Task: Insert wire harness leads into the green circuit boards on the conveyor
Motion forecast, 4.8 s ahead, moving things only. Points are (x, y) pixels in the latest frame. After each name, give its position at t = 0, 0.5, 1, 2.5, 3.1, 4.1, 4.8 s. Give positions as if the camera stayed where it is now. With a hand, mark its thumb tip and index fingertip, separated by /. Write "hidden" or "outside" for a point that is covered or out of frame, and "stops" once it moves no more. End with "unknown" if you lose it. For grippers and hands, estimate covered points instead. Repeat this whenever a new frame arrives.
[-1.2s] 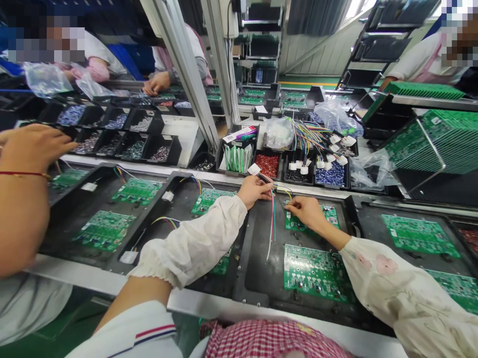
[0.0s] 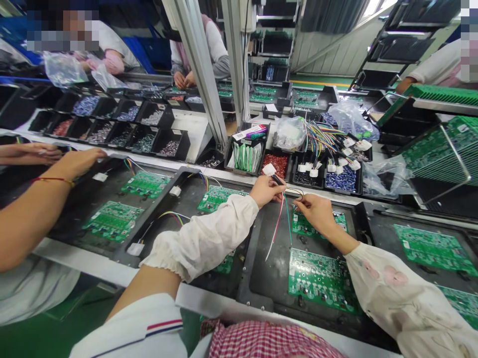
multicolor wire harness with white connector: (283, 189) (284, 189) (284, 189) (287, 189) (290, 192) (213, 180) (213, 180)
black tray with two green circuit boards: (432, 273) (432, 273) (432, 273) (432, 273) (432, 273) (451, 285) (408, 273)
left hand: (290, 188)/(286, 185) (287, 187)/(284, 184) (288, 187)/(284, 184) (289, 190)/(285, 187) (286, 195)/(284, 197) (298, 180)/(299, 178) (288, 153)/(287, 155)
right hand: (294, 202)/(295, 204) (293, 212)/(295, 214) (296, 205)/(297, 208) (311, 204)/(313, 207) (295, 207)/(298, 211) (392, 309)/(396, 315) (345, 291)/(347, 299)

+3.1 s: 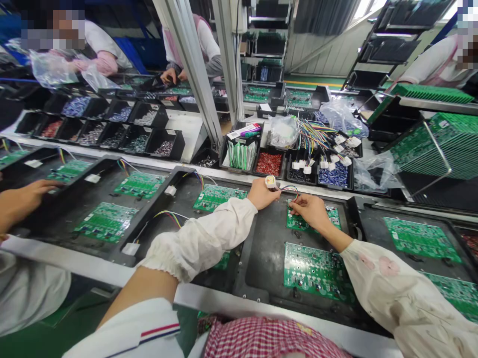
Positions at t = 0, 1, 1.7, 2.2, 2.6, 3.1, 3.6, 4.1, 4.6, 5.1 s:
multicolor wire harness with white connector: (285, 189) (206, 178) stops
black tray with two green circuit boards: (427, 266) (448, 275) (403, 264) (368, 258) (325, 250) stops
left hand: (281, 192)/(279, 194) (292, 177)/(293, 175) (281, 151)/(281, 154) (348, 257)/(351, 259) (321, 243)/(314, 236) (316, 238)/(312, 234) (318, 236)/(312, 231) (319, 233)/(323, 232) (331, 239)/(326, 234) (333, 235)/(336, 234)
right hand: (289, 204)/(292, 207) (382, 296)/(386, 302) (337, 281)/(340, 289) (298, 271)/(300, 279) (319, 245)/(315, 244) (323, 226)/(320, 227) (323, 228)/(322, 229) (338, 228)/(335, 231) (338, 230)/(336, 234) (356, 233)/(354, 236)

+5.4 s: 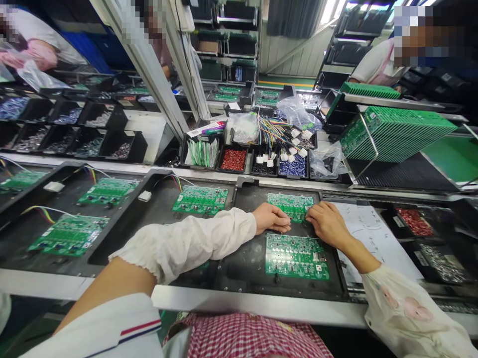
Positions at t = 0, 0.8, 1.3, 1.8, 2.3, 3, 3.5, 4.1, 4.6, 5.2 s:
left hand: (295, 222)/(290, 221) (296, 222)/(291, 219) (298, 220)/(291, 219) (298, 220)/(291, 221) (298, 219)/(291, 221) (298, 219)/(292, 219) (292, 214)/(288, 216) (290, 225)/(284, 229) (284, 248)/(275, 249) (285, 253)/(278, 251)
right hand: (308, 217)/(308, 220) (308, 217)/(308, 221) (309, 217)/(309, 222) (309, 217)/(308, 222) (309, 217)/(307, 221) (303, 219)/(303, 221) (312, 193)/(317, 199) (291, 224)/(292, 225) (314, 236)/(313, 238) (322, 236)/(324, 241)

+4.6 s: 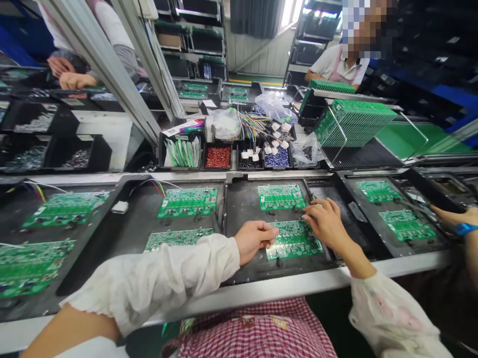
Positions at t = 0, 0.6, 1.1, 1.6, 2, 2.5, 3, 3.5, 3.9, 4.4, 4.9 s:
left hand: (282, 231)/(274, 234) (285, 235)/(277, 236) (278, 240)/(277, 238) (276, 239)/(273, 243) (290, 244)/(285, 240) (285, 243)/(280, 241) (287, 245)/(290, 243) (293, 245)/(291, 246) (312, 254)/(300, 252) (287, 251)/(282, 256) (290, 254)/(283, 258)
right hand: (305, 217)/(305, 219) (311, 217)/(313, 221) (284, 243)/(285, 247) (286, 253)/(284, 258) (286, 255)/(284, 257) (287, 253)/(285, 257) (301, 251)/(298, 254) (299, 252)/(296, 255) (301, 258)/(299, 260) (315, 248)/(312, 252) (315, 249)/(312, 253)

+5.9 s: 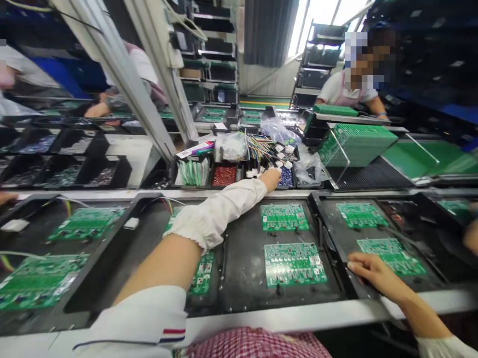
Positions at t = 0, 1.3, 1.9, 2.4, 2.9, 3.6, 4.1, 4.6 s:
black tray with two green circuit boards: (375, 240) (360, 239) stops
left hand: (279, 181)/(277, 181) (284, 246)/(284, 249) (262, 266)/(254, 269) (258, 278)/(255, 275) (267, 277)/(267, 276) (278, 276)/(279, 280) (282, 279)/(280, 274) (258, 247)/(262, 247)
right hand: (347, 262)/(360, 274) (292, 249)/(289, 243) (268, 277)/(269, 280) (267, 282)/(268, 283) (285, 279)/(283, 280) (291, 276)/(292, 277) (298, 276)/(300, 278) (264, 230)/(264, 233)

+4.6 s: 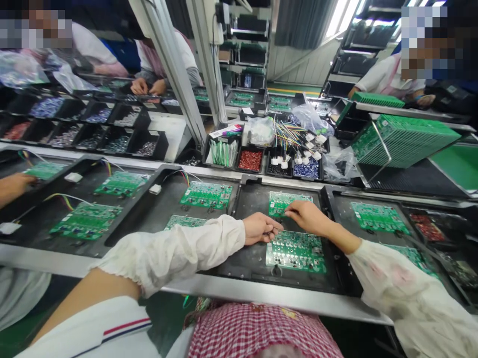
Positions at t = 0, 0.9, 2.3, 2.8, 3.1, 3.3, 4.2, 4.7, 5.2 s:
multicolor wire harness with white connector: hidden hidden hidden hidden hidden (299, 139) (267, 184) (251, 183) (256, 183)
left hand: (280, 229)/(284, 230) (277, 220)/(282, 221) (285, 222)/(289, 223) (305, 173)/(313, 174) (303, 153)/(302, 159) (300, 148)/(302, 154) (272, 182)/(266, 177) (254, 178)/(250, 176) (258, 177)/(255, 174)
right hand: (286, 216)/(286, 218) (287, 211)/(289, 216) (304, 210)/(311, 217) (304, 209)/(310, 210) (312, 178)/(312, 185) (307, 179)/(307, 186) (278, 196)/(281, 205) (269, 194)/(270, 195) (267, 200)/(273, 205)

